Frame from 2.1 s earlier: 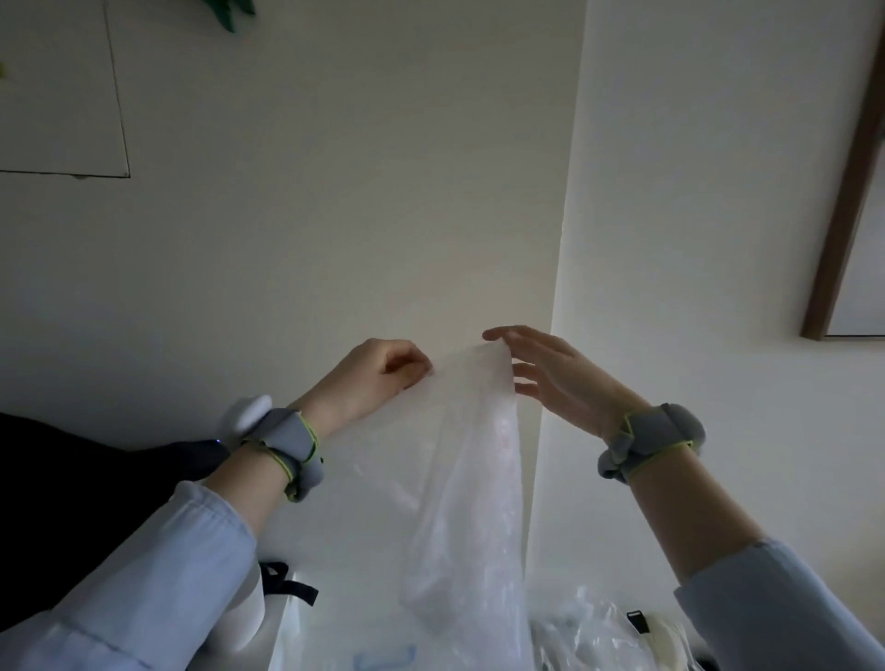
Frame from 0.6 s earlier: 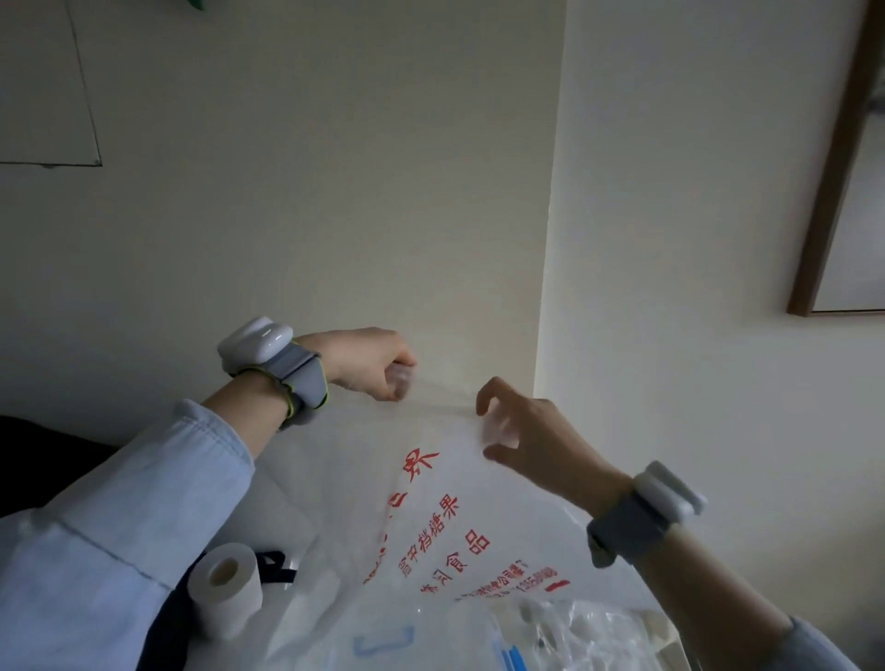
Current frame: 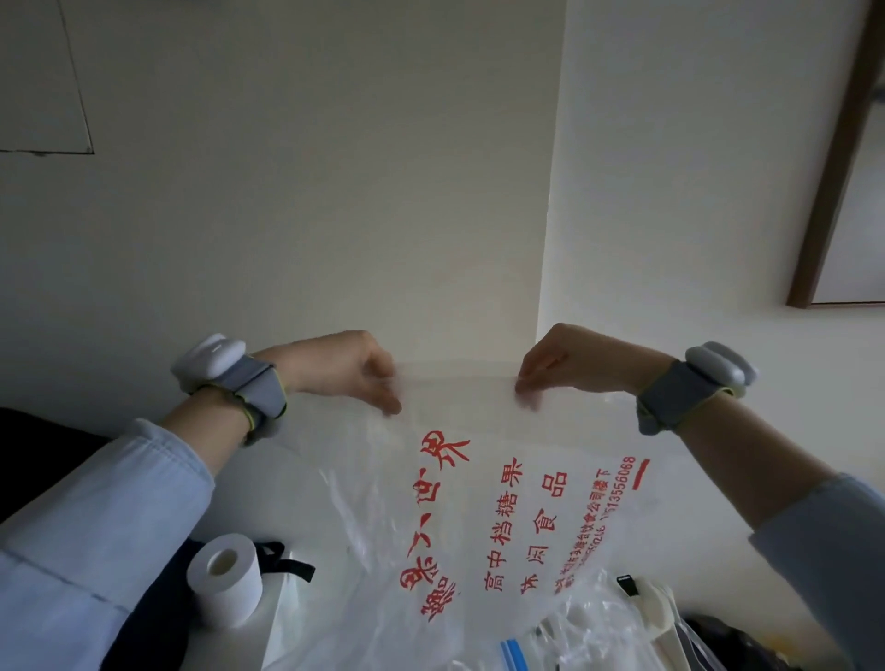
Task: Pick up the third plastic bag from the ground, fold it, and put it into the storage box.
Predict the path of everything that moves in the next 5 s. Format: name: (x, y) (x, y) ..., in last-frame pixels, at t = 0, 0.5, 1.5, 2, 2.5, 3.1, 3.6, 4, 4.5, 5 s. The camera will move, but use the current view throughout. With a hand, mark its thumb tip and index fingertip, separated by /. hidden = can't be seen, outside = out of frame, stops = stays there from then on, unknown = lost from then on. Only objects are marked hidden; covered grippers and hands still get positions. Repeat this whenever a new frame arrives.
translucent plastic bag with red lettering: (463, 512) (482, 512) (479, 514) (442, 526) (414, 521) (469, 463) (436, 415) (455, 416) (494, 432) (485, 400)
left hand: (408, 417)/(382, 405) (387, 399)/(380, 398) (348, 370)/(333, 382) (492, 375)/(469, 384) (450, 378)/(430, 386) (359, 262)/(346, 283) (324, 270)/(319, 279) (310, 324)/(324, 344) (282, 347)/(344, 336) (328, 361)/(336, 301)
right hand: (509, 386)/(513, 394) (537, 355)/(560, 390) (554, 359)/(572, 373) (492, 360)/(484, 353) (580, 367)/(579, 360) (668, 436)/(598, 463) (601, 426)/(581, 381) (619, 394)/(595, 361) (626, 408)/(608, 348) (657, 377)/(644, 365)

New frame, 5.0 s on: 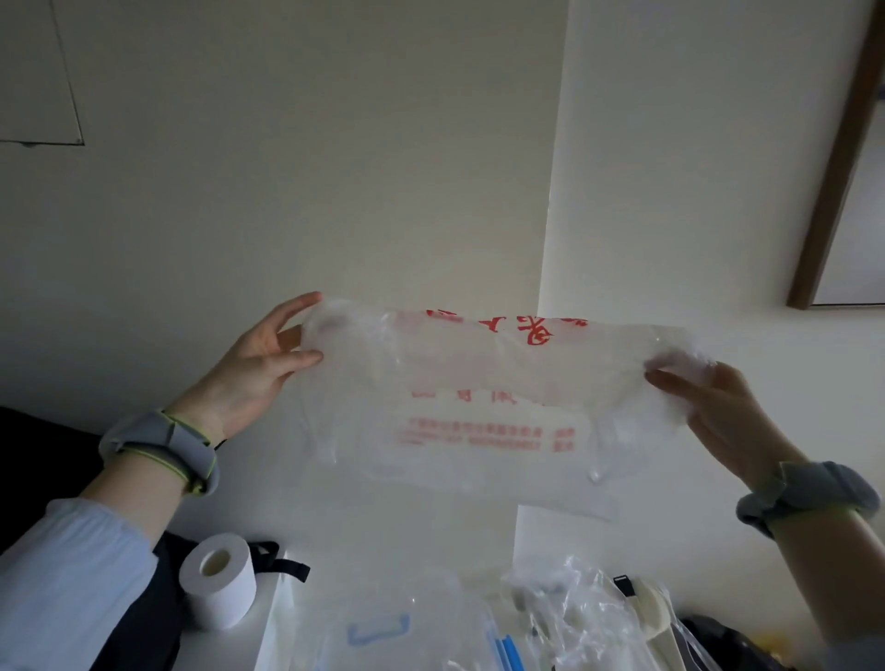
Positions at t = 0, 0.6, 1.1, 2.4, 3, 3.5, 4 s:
translucent plastic bag with red lettering: (484, 401) (479, 391) (493, 439) (399, 493) (477, 472) (442, 461) (493, 476)
left hand: (323, 360)/(332, 299) (331, 338)/(330, 318) (310, 326)/(341, 345) (381, 354)/(382, 355) (266, 353)/(263, 329) (331, 431)/(361, 434) (311, 412)/(336, 393)
right hand: (660, 380)/(646, 367) (649, 364)/(642, 319) (647, 375)/(637, 301) (482, 474)/(451, 406) (493, 416)/(460, 396) (529, 407)/(506, 391) (573, 407)/(579, 407)

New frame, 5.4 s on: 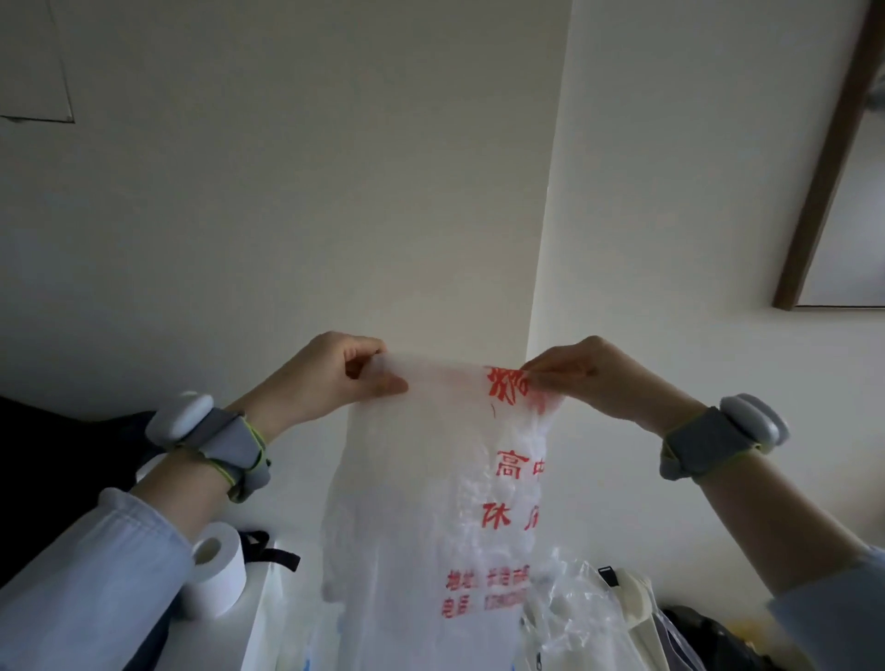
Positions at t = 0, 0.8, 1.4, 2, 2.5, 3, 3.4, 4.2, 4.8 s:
translucent plastic bag with red lettering: (442, 505) (466, 489) (463, 428) (465, 479) (445, 439) (439, 402) (431, 387) (429, 501) (423, 477)
left hand: (415, 383)/(368, 382) (438, 422)/(437, 439) (407, 410)/(419, 405) (375, 445)/(392, 464) (376, 378)/(402, 374) (402, 401)/(399, 378) (408, 397)/(362, 368) (418, 437)/(405, 434) (396, 405)/(369, 422)
right hand: (524, 383)/(513, 378) (482, 325)/(504, 327) (515, 418)/(506, 405) (553, 410)/(527, 397) (506, 459)/(489, 429) (526, 406)/(505, 401) (409, 454)/(403, 432) (487, 437)/(476, 436) (488, 411)/(492, 432)

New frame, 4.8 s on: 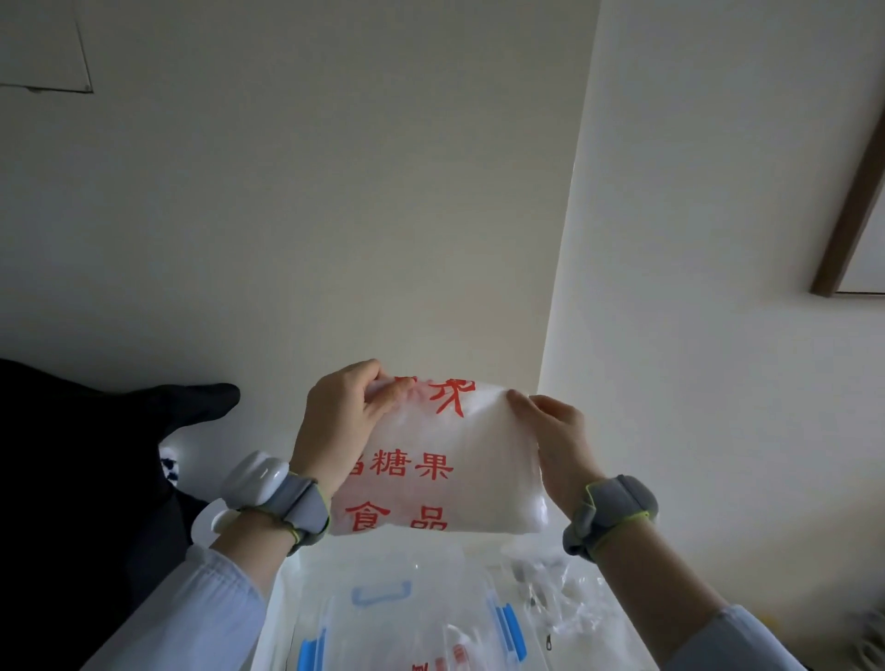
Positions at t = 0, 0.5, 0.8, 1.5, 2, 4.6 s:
translucent plastic bag with red lettering: (440, 457) (427, 450) (437, 463) (452, 450) (431, 464) outside
left hand: (414, 384)/(386, 400) (403, 374)/(380, 397) (417, 381)/(391, 403) (383, 401)/(418, 445) (357, 429)/(353, 458) (366, 648)/(355, 622)
right hand: (508, 392)/(511, 415) (496, 404)/(467, 420) (499, 410)/(470, 437) (522, 394)/(513, 416) (504, 424)/(493, 464) outside/(430, 610)

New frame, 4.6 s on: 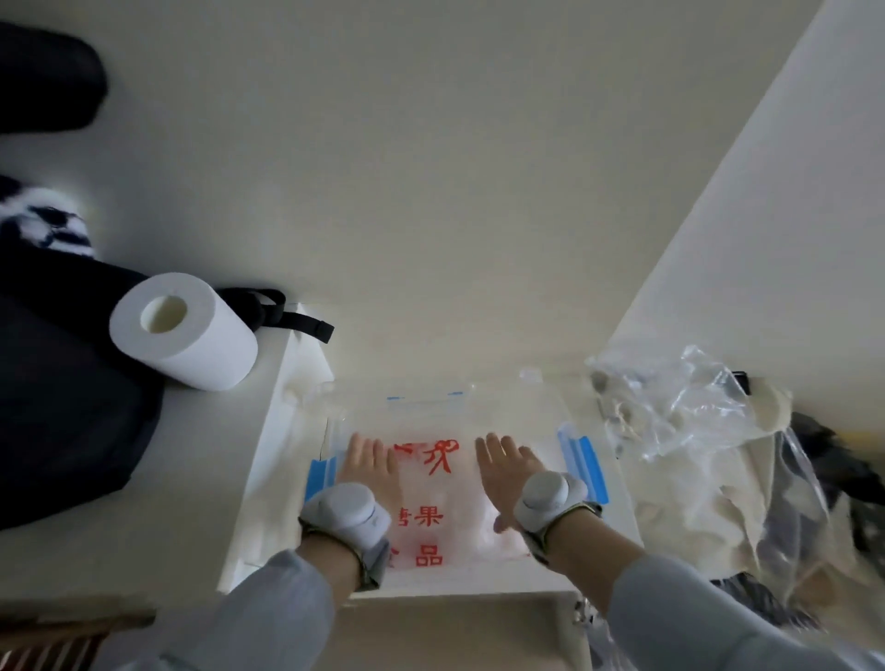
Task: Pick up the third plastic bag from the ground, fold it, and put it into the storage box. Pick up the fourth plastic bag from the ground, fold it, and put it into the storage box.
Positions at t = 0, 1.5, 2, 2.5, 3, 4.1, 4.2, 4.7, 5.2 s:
translucent plastic bag with red lettering: (436, 495) (419, 472) (419, 472) (419, 472) (419, 472) hidden hidden hidden hidden
plain clear plastic bag: hidden (739, 640) outside hidden hidden hidden hidden hidden hidden
left hand: (401, 469)/(389, 435) (683, 662)/(696, 609) outside unknown
right hand: (492, 502)/(485, 427) (687, 643)/(690, 612) outside unknown

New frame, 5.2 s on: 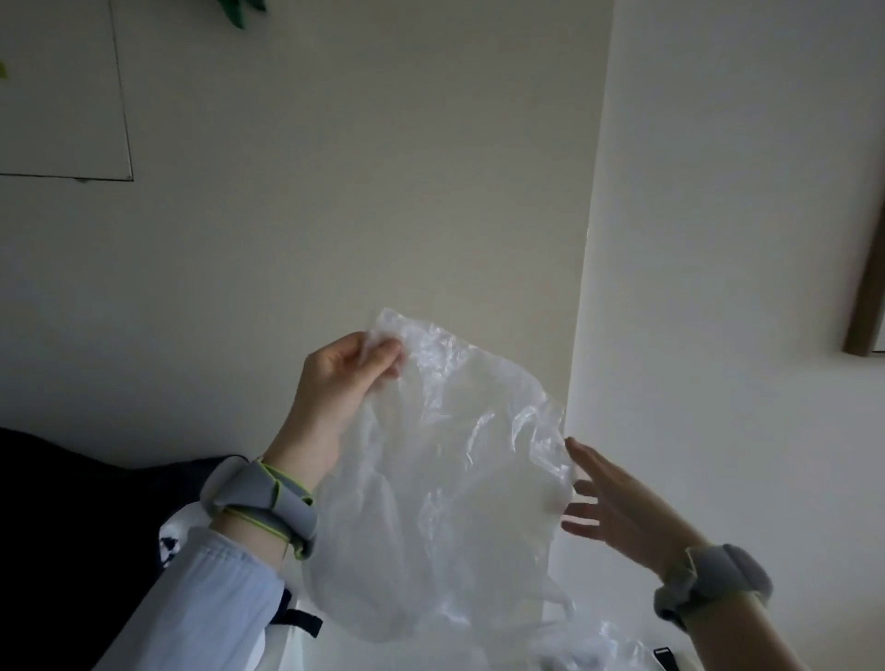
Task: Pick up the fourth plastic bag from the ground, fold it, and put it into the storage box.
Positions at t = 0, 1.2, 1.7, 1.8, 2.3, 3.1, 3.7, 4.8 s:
plain clear plastic bag: (442, 484) (448, 505) (388, 491) (379, 484) (381, 480) (420, 498) (428, 529) (463, 520)
left hand: (396, 339)/(402, 352) (363, 351)/(378, 347) (342, 310)/(343, 315) (340, 311)/(338, 315) (331, 300)/(347, 307) (399, 303)/(418, 309) (427, 324)/(427, 331) (453, 412)/(448, 405)
right hand: (561, 449)/(544, 453) (553, 400)/(562, 388) (497, 457)/(500, 432) (501, 471)/(509, 411) (497, 488)/(499, 427) (511, 402)/(506, 354) (492, 516)/(482, 513) (521, 359)/(535, 319)

